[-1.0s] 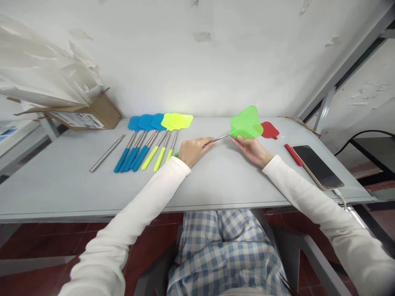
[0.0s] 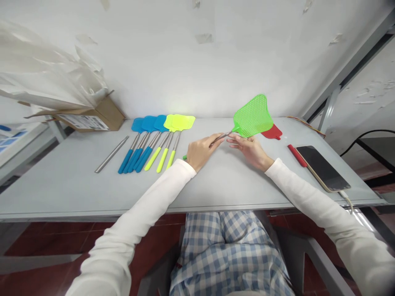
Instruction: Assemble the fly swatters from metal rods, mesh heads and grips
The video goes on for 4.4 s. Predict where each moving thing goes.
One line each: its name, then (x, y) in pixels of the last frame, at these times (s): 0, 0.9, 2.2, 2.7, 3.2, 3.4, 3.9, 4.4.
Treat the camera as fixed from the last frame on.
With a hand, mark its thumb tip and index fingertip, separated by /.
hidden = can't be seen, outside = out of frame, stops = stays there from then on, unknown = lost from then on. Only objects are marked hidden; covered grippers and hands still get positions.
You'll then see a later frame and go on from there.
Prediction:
green mesh swatter head: (253, 117) (200, 115) (194, 121) stops
metal rod with green grip: (211, 144) (194, 143) (193, 147) stops
red handle grip: (297, 155) (297, 155) (275, 160) (253, 146) (246, 140) (245, 141) stops
telescopic metal rod: (112, 154) (112, 154) (118, 145) (124, 124) (219, 133) (218, 136) stops
left hand: (221, 141)/(220, 136) (197, 142)/(196, 135) (141, 141)/(138, 143) (125, 123)/(127, 128) (217, 132)/(215, 133) (214, 135)/(211, 135) (217, 135)/(213, 135) (217, 135)/(214, 134)
right hand: (236, 136)/(234, 135) (258, 138)/(260, 134) (264, 147)/(261, 143) (250, 148)/(251, 145) (244, 141)/(243, 142) (242, 142)/(240, 144) stops

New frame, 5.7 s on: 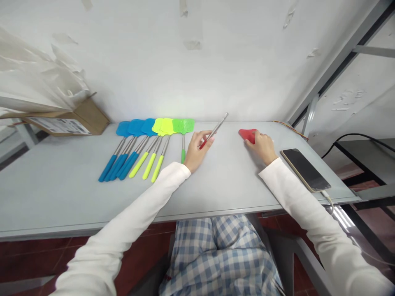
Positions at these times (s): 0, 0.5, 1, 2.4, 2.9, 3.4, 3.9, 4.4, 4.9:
red mesh swatter head: (248, 135) (241, 132) (246, 124) (247, 119) (244, 131) (241, 137) (239, 140) (239, 124) (195, 126)
red handle grip: (202, 146) (181, 149) (178, 148) (175, 152) (170, 149) (166, 145) (167, 147) (168, 150) (184, 158)
telescopic metal rod: (217, 127) (215, 141) (215, 138) (216, 135) (212, 139) (209, 141) (210, 143) (208, 135) (195, 141)
left hand: (214, 139)/(214, 134) (209, 144)/(212, 140) (207, 142)/(209, 138) (208, 141)/(211, 136) (205, 143)/(208, 139) (200, 144)/(208, 142) (198, 146)/(208, 144) (203, 140)/(207, 133) (200, 153)/(195, 139)
right hand: (247, 139)/(252, 136) (250, 130)/(249, 132) (244, 136)/(245, 133) (244, 133)/(242, 131) (254, 123)/(247, 126) (241, 135)/(241, 130) (239, 138)/(239, 133) (258, 122)/(247, 128) (248, 131)/(240, 135)

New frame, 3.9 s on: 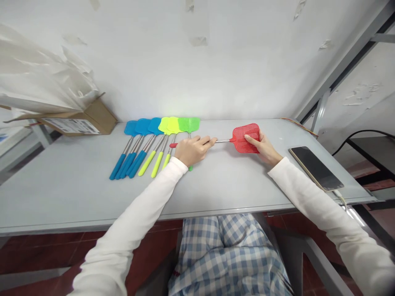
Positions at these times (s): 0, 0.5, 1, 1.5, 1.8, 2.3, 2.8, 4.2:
green mesh swatter head: (189, 124) (189, 124) (189, 124) (184, 125) (169, 125) (145, 124) (135, 126) (152, 124)
metal rod with green grip: (191, 168) (191, 168) (191, 168) (190, 165) (178, 161) (150, 166) (138, 171) (142, 154)
red mesh swatter head: (246, 138) (246, 121) (200, 124) (199, 125) (188, 123) (159, 124) (152, 125) (162, 124)
red handle grip: (173, 146) (175, 148) (190, 156) (201, 162) (184, 160) (155, 163) (145, 166) (147, 160)
telescopic metal rod: (216, 141) (214, 133) (200, 139) (200, 144) (185, 142) (158, 143) hidden (154, 141)
bunch of blue and yellow fly swatters: (147, 146) (147, 146) (147, 146) (147, 146) (142, 145) (129, 146) (112, 148) (117, 149)
left hand: (205, 144)/(214, 142) (209, 138)/(213, 131) (206, 151)/(201, 137) (203, 147)/(202, 137) (188, 146)/(189, 135) (159, 148)/(159, 137) (154, 143)/(156, 133) (213, 148)/(211, 137)
right hand: (246, 135)/(246, 130) (266, 118)/(254, 125) (255, 129)/(246, 132) (250, 132)/(244, 135) (248, 133)/(243, 137) (244, 136)/(242, 140) (243, 137)/(242, 142) (232, 138)/(229, 132)

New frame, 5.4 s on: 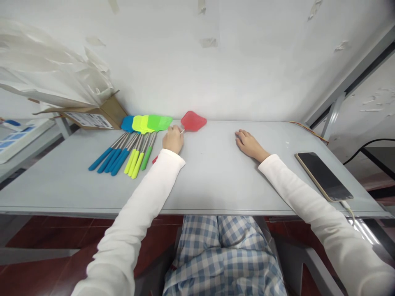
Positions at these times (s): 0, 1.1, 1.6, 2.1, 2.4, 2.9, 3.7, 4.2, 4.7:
red mesh swatter head: (193, 122) (253, 117) (254, 120) (254, 119) (255, 119) (261, 117) (286, 112) (280, 117) (253, 123)
red handle grip: (156, 160) (217, 145) (217, 146) (217, 145) (218, 145) (217, 145) (203, 140) (194, 138) (208, 144)
telescopic metal rod: (180, 133) (228, 137) (228, 138) (229, 137) (229, 136) (231, 136) (235, 129) (231, 129) (223, 138)
left hand: (181, 134)/(181, 131) (222, 146)/(222, 145) (221, 146)/(218, 149) (222, 145)/(218, 149) (222, 145)/(219, 148) (221, 145)/(219, 148) (206, 140)/(205, 143) (201, 139)/(197, 141) (213, 143)/(211, 145)
right hand: (237, 139)/(235, 134) (238, 126)/(233, 130) (238, 126)/(234, 129) (238, 125)/(236, 128) (238, 125)/(237, 128) (242, 122)/(242, 125) (269, 111)/(265, 116) (278, 112)/(273, 114) (247, 123)/(243, 124)

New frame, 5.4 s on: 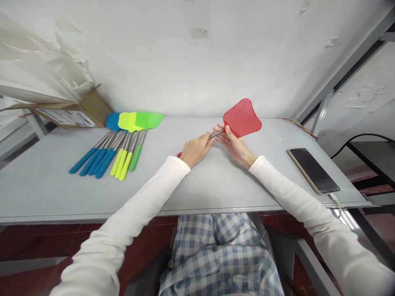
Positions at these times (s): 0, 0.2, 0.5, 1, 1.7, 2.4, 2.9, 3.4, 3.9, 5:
red mesh swatter head: (243, 118) (242, 122) (244, 122) (244, 122) (256, 114) (295, 113) (307, 109) (290, 110) (285, 113) (238, 122)
red handle grip: (180, 155) (180, 154) (183, 156) (183, 155) (182, 156) (152, 144) (137, 140) (130, 141) (124, 142) (159, 152)
telescopic metal rod: (214, 136) (216, 136) (218, 138) (218, 137) (223, 132) (228, 127) (226, 123) (216, 125) (212, 126) (203, 136)
left hand: (214, 141)/(211, 139) (214, 141)/(210, 140) (217, 142)/(211, 142) (217, 141)/(211, 143) (216, 141)/(211, 142) (189, 139)/(185, 142) (176, 135)/(172, 139) (166, 132)/(163, 139) (158, 128)/(157, 139) (190, 132)/(190, 144)
right hand: (227, 124)/(218, 125) (224, 127)/(218, 126) (225, 126)/(222, 127) (226, 126)/(224, 125) (238, 117)/(234, 127) (280, 111)/(273, 115) (292, 106)/(283, 110) (286, 107)/(274, 109) (285, 111)/(281, 110) (231, 123)/(223, 123)

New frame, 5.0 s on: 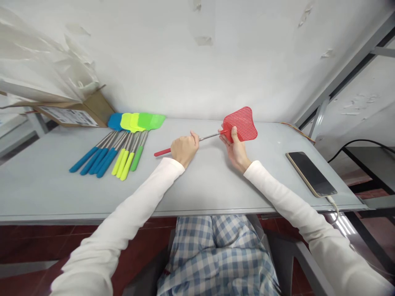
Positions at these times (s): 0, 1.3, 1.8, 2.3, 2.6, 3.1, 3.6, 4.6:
green mesh swatter head: (151, 121) (151, 121) (153, 121) (196, 99) (227, 115) (229, 120) (233, 117) (246, 128)
metal rod with green grip: (139, 150) (139, 150) (141, 143) (177, 132) (189, 137) (190, 141) (193, 142) (202, 144)
red mesh swatter head: (240, 125) (256, 99) (256, 121) (250, 128) (255, 126) (257, 127) (263, 128) (263, 128)
red handle grip: (162, 152) (263, 148) hidden hidden hidden (264, 154) (269, 156) (269, 156)
telescopic metal rod: (206, 137) (259, 126) (261, 134) (261, 138) (261, 137) (261, 137) (265, 143) (265, 143)
left hand: (193, 134)/(191, 145) (164, 131)/(159, 127) (151, 126)/(149, 131) (181, 130)/(182, 123) (199, 134)/(201, 127) (201, 138)/(206, 132) (202, 138)/(206, 132) (212, 143)/(217, 138)
right hand: (233, 125)/(224, 126) (256, 121)/(250, 128) (260, 135)/(266, 133) (263, 139)/(267, 136) (261, 137)/(263, 134) (261, 137)/(262, 136) (234, 141)/(228, 138) (226, 126)/(224, 131)

